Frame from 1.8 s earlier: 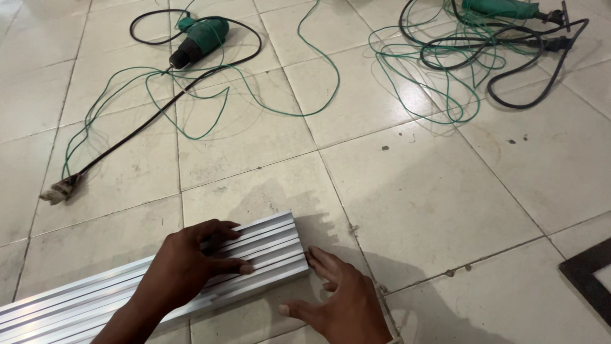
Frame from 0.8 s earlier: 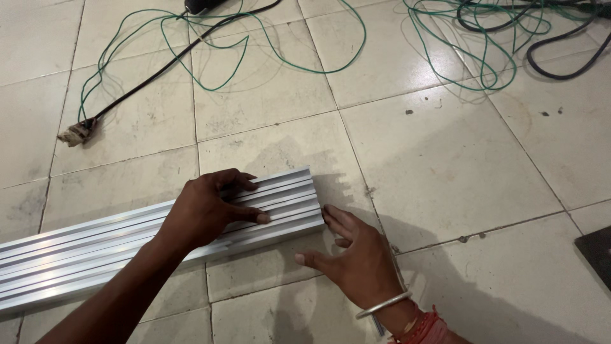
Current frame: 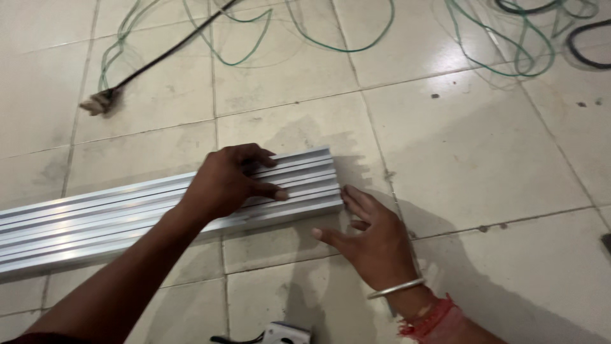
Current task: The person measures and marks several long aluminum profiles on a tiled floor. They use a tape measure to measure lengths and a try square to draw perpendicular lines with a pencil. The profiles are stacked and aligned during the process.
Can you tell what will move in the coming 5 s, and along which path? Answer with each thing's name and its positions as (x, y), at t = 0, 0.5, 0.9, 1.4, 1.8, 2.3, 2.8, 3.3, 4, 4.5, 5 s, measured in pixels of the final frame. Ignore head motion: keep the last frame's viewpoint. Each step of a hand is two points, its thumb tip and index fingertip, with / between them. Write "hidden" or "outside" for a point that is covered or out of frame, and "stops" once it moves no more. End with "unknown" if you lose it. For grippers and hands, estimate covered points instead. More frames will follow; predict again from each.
stack of long aluminum profiles: (158, 210) (134, 215) (136, 213) (135, 215) (132, 217) (87, 229) (44, 246) (51, 245) (118, 232) (141, 229) (146, 224)
left hand: (284, 199)/(268, 167) (285, 200)/(268, 167) (283, 198)/(267, 168) (286, 238)/(270, 148) (286, 229)/(268, 151) (277, 230)/(260, 156) (156, 263)/(159, 201) outside/(10, 225) (6, 292)/(25, 221) (29, 289)/(48, 212) (47, 289)/(55, 210)
right hand: (316, 233)/(347, 184) (314, 237)/(346, 184) (314, 235)/(347, 182) (311, 233)/(346, 183) (314, 235)/(350, 175) (292, 222)/(276, 157) (284, 243)/(269, 177) (271, 242)/(258, 172) (302, 253)/(323, 164) (293, 246)/(329, 166) (293, 252)/(323, 175)

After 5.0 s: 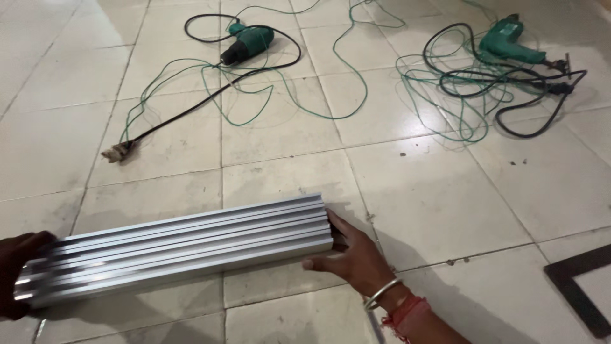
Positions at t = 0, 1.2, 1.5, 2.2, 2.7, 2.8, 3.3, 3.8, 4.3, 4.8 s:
stack of long aluminum profiles: (172, 248) (147, 254) (152, 254) (155, 255) (125, 259) (127, 259) (185, 254) (247, 232) (265, 229) (245, 234)
left hand: (60, 316)/(79, 239) (26, 322)/(56, 248) (29, 319)/(60, 243) (31, 318)/(57, 246) (26, 317)/(54, 245) (24, 317)/(52, 246) (120, 303)/(144, 233) (301, 270)/(304, 213) (310, 268)/(315, 216) (307, 269)/(311, 210)
right hand: (304, 267)/(324, 208) (303, 262)/(320, 222) (308, 262)/(323, 227) (296, 279)/(327, 204) (240, 271)/(233, 213) (241, 272)/(236, 215) (331, 264)/(317, 202) (492, 247)/(468, 186) (391, 271)/(367, 194) (327, 270)/(324, 204)

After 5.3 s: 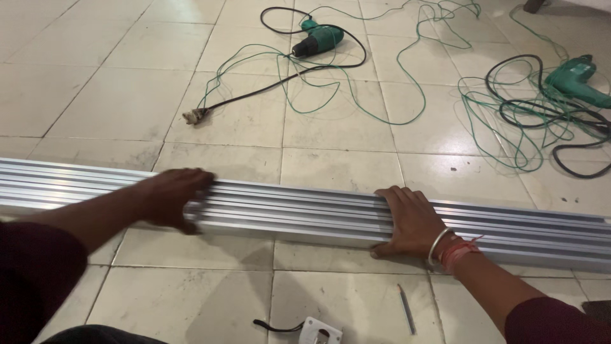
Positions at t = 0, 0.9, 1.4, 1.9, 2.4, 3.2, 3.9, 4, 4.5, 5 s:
stack of long aluminum profiles: (296, 212) (292, 213) (331, 215) (342, 216) (339, 215) (292, 211) (323, 215) (322, 215) (343, 217) (336, 220)
left hand: (198, 233)/(214, 179) (186, 233)/(208, 186) (312, 244)/(317, 197) (321, 244)/(327, 200) (321, 244)/(327, 197) (178, 228)/(198, 184) (267, 239)/(279, 193) (275, 240)/(283, 191) (339, 245)/(341, 190) (334, 247)/(327, 184)
right hand: (373, 254)/(376, 193) (402, 257)/(402, 196) (517, 268)/(515, 206) (449, 270)/(435, 188) (343, 247)/(351, 188) (348, 253)/(351, 188) (436, 260)/(433, 196) (435, 260)/(433, 195) (428, 259)/(424, 193) (410, 261)/(408, 196)

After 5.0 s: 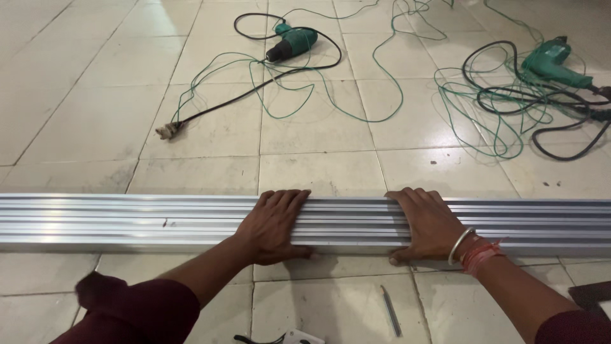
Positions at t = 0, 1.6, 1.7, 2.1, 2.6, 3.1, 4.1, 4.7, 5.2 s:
stack of long aluminum profiles: (315, 226) (311, 225) (310, 226) (301, 227) stops
dark metal try square: (586, 295) hidden outside (319, 241) (318, 224) (317, 221) stops
left hand: (314, 254)/(304, 190) (310, 254)/(299, 194) (312, 254)/(301, 195) (311, 254)/(300, 194) (310, 252)/(300, 192) (309, 252)/(318, 201) (307, 245)/(315, 198) stops

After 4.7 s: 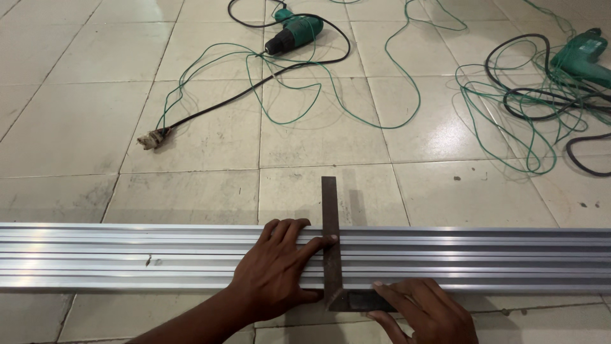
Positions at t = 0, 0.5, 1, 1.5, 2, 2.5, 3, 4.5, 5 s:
gray pencil: hidden hidden hidden hidden hidden outside (410, 254) (363, 256) (363, 280)
left hand: (321, 298)/(329, 236) (322, 298)/(329, 237) (323, 298)/(333, 234) (322, 299)/(331, 234) (325, 299)/(331, 234) (325, 304)/(332, 239) stops
right hand: (374, 315)/(377, 284) (377, 317)/(380, 291) (374, 314)/(376, 285) (375, 316)/(378, 287) (387, 317)/(397, 284) outside (399, 264)/(389, 255) (350, 258)/(354, 250) (350, 283)/(355, 272)

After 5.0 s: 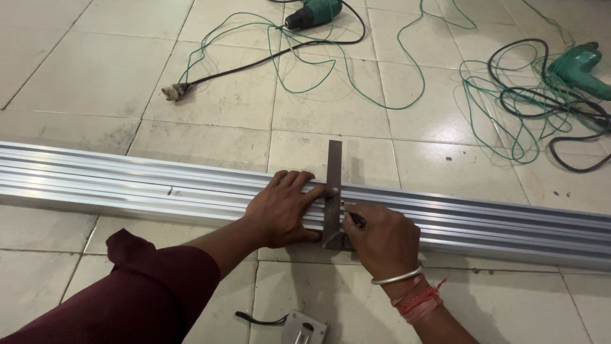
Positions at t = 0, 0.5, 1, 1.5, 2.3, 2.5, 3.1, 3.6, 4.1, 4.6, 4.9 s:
gray pencil: (355, 217) (356, 231) (357, 238) (359, 234) (357, 232) (357, 232) (351, 219) (390, 203) (438, 219) (363, 230) (359, 236)
right hand: (344, 216)/(350, 209) (344, 230)/(347, 220) (345, 237)/(349, 229) (346, 237)/(347, 225) (341, 238)/(346, 225) (341, 236)/(344, 224) (342, 221)/(345, 217) (378, 206)/(379, 202) (459, 199)/(451, 206) (339, 261)/(332, 220) (338, 258)/(329, 223)

